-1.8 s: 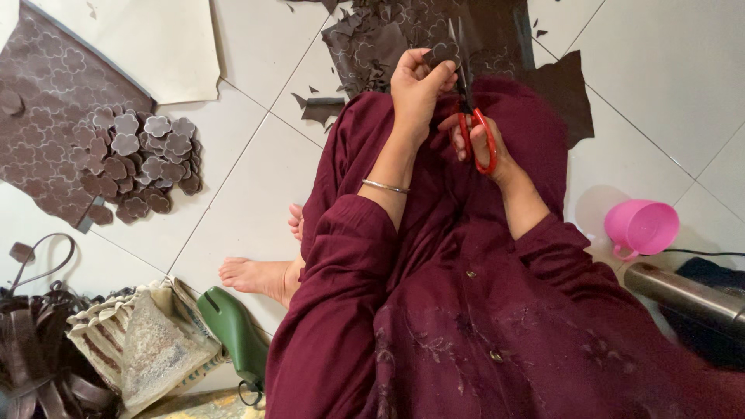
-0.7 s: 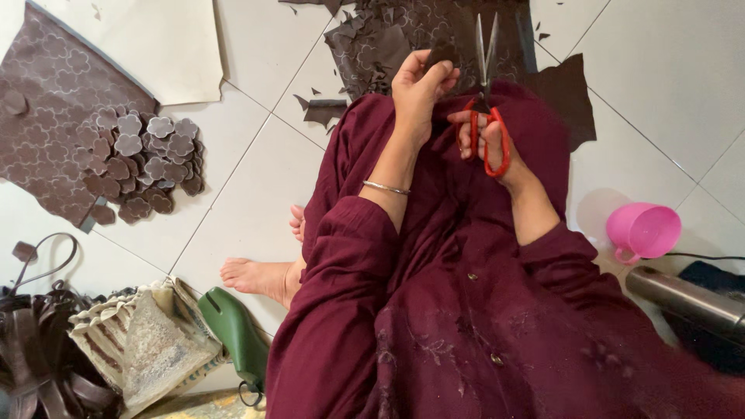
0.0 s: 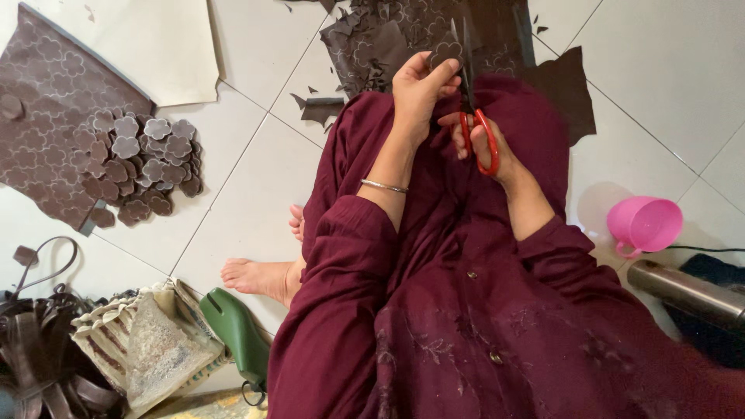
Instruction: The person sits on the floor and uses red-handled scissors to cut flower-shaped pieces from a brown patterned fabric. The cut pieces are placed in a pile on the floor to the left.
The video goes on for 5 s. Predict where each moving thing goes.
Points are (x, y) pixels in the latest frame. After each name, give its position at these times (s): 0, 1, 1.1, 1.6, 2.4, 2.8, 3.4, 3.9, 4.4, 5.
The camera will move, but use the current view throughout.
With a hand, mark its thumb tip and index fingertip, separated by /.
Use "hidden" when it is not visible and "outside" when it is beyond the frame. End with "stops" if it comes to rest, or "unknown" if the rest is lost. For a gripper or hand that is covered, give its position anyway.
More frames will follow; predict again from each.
right hand: (484, 128)/(442, 124) (482, 127)/(451, 137) (493, 122)/(447, 120) (484, 129)/(447, 124) (489, 130)/(442, 127) (492, 127)/(441, 128) (497, 127)/(446, 136) (495, 127)/(453, 140) (489, 127)/(453, 140) (490, 130)/(441, 125)

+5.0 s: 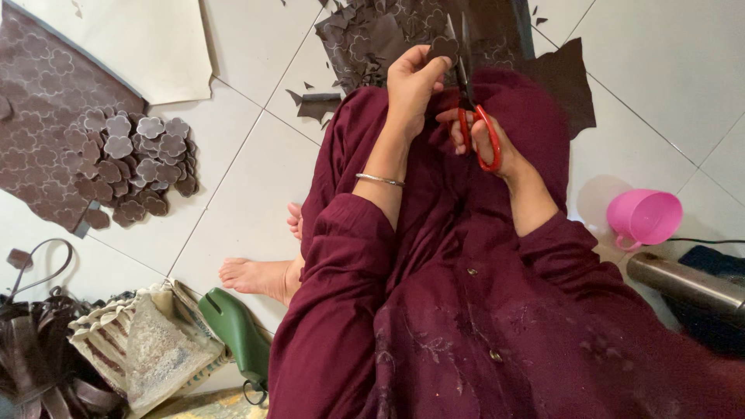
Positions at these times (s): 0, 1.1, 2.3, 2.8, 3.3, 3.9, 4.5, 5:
red-handled scissors: (468, 98) (467, 97) (468, 98) (468, 97) (492, 82) (498, 75) (499, 74) (504, 73)
small brown fabric flower: (442, 49) (444, 49) (439, 50) (431, 46) (406, 62) (150, 127) stops
small jagged brown scrap with grey edge: (314, 105) (314, 105) (314, 105) (314, 105) (314, 105) (314, 105) (320, 83) (428, 22)
left hand: (445, 58)/(445, 56) (449, 57)/(446, 54) (444, 58)/(441, 54) (433, 56)/(434, 54) (394, 37)/(404, 42) (161, 123)/(137, 125) (325, 88)/(313, 85) (422, 46)/(400, 21)
right hand: (489, 124)/(439, 119) (488, 123)/(444, 126) (492, 119)/(457, 136) (489, 115)/(460, 140) (524, 87)/(465, 112) (532, 77)/(472, 103) (532, 75)/(474, 104) (538, 73)/(481, 98)

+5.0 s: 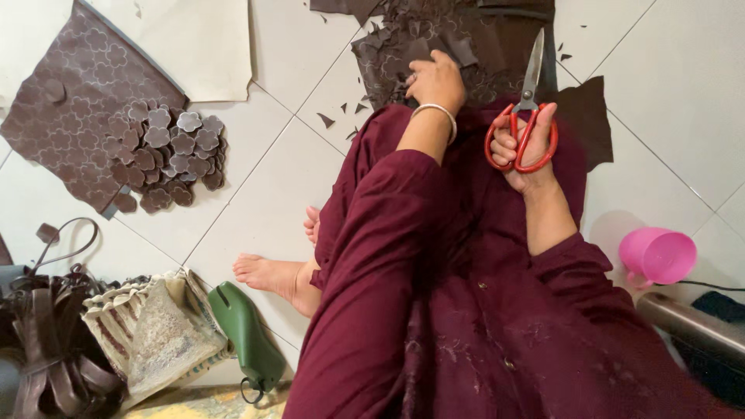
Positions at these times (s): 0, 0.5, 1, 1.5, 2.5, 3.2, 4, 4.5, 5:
red-handled scissors: (526, 104) (524, 106) (517, 106) (540, 103) (577, 116) (558, 108) (568, 105) (560, 103) (567, 86)
larger brown fabric offcut: (484, 47) (476, 49) (491, 73) (488, 66) (416, 46) (416, 46) hidden hidden hidden
brown flower-patterned fabric sheet: (475, 69) (475, 69) (475, 69) (475, 69) (475, 69) (475, 69) (508, 36) (482, 46) (495, 98)
left hand: (449, 72)/(430, 47) (442, 61)/(442, 53) (484, 89)/(479, 59) (466, 85)/(473, 53) (474, 105)/(483, 81) (502, 106)/(491, 94) outside/(461, 3) (516, 110)/(511, 89) (596, 136)/(615, 120)
right hand: (559, 107)/(501, 126) (547, 109)/(498, 126) (521, 119)/(491, 124) (550, 109)/(512, 105) (592, 115)/(565, 113) (567, 109)/(541, 109) (582, 106)/(556, 109) (580, 107)/(536, 102) (534, 110)/(527, 107)

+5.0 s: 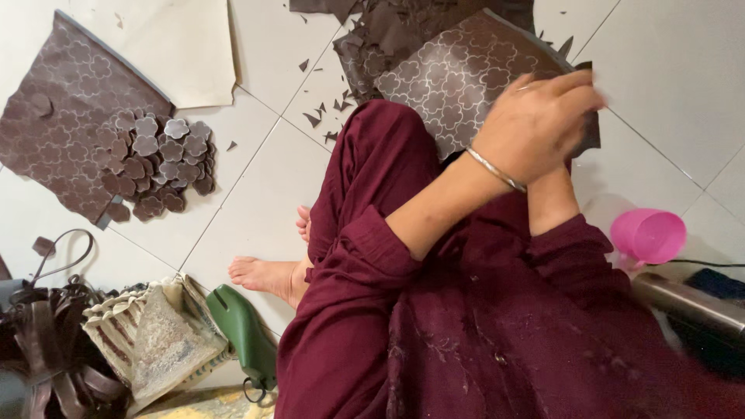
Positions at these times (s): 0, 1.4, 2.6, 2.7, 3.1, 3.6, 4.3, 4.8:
red-handled scissors: (552, 72) (720, 69) (628, 53) (615, 59) (598, 86) (625, 69) (626, 24) (493, 138)
brown flower-patterned fabric sheet: (477, 87) (549, 63) (533, 15) (533, 22) (505, 29) (511, 30) (486, 70) (423, 55)
left hand: (579, 120)/(596, 103) (456, 132)/(497, 99) (445, 111)/(456, 43) (456, 111)/(454, 42) (464, 90)/(476, 76) (459, 110)/(480, 74) (478, 88)/(496, 90) (453, 75)/(451, 68)
right hand: (520, 97)/(513, 95) (663, 44)/(650, 18) (563, 57)/(572, 55) (544, 69)/(553, 60) (522, 84)/(528, 82) (551, 82)/(566, 66) (594, 34)/(592, 26) (483, 162)/(475, 149)

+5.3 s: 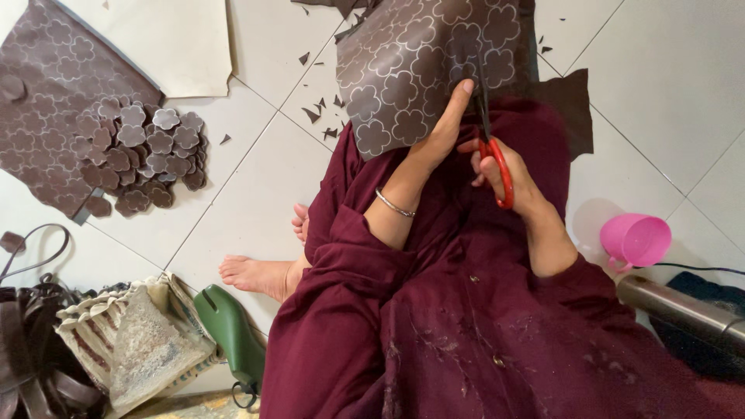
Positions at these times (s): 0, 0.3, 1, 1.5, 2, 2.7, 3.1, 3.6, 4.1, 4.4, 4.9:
left hand: (466, 84)/(471, 81) (470, 85)/(477, 81) (470, 84)/(481, 87) (471, 85)/(487, 92) (471, 85)/(493, 97) (465, 88)/(467, 82) (469, 91)/(474, 87) (467, 86)/(477, 103) (470, 83)/(477, 118) (471, 86)/(472, 141) (471, 90)/(472, 125)
right hand: (486, 160)/(464, 147) (506, 162)/(464, 155) (514, 164)/(472, 160) (500, 167)/(467, 160) (492, 168)/(463, 157) (518, 161)/(487, 163) (517, 157)/(476, 162) (501, 154)/(461, 161) (487, 159)/(460, 160) (487, 156)/(459, 160) (483, 155)/(460, 151)

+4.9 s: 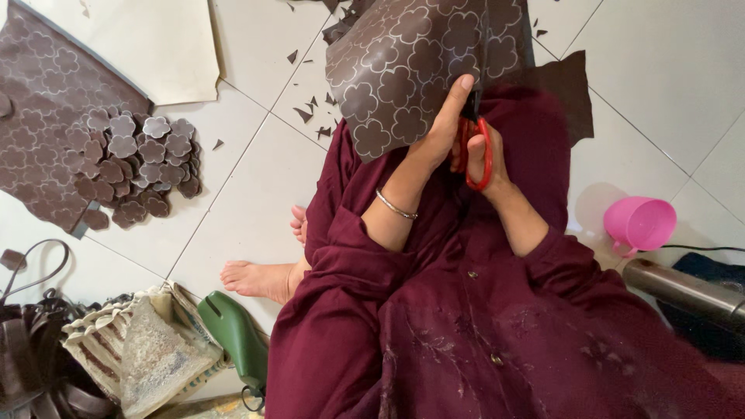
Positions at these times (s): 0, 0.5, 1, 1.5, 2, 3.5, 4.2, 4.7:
red-handled scissors: (475, 114) (476, 114) (479, 112) (482, 112) (489, 110) (492, 109) (499, 105) (503, 103)
left hand: (465, 79)/(468, 115) (466, 76)/(470, 119) (464, 79)/(471, 110) (462, 82)/(476, 94) (461, 83)/(471, 78) (466, 91)/(475, 85) (469, 95)/(478, 89) (474, 101)/(480, 100)
right hand: (481, 145)/(457, 141) (477, 143)/(457, 141) (481, 141)/(459, 139) (492, 138)/(465, 144) (511, 136)/(472, 141) (516, 131)/(473, 148) (533, 132)/(480, 148) (539, 130)/(479, 142)

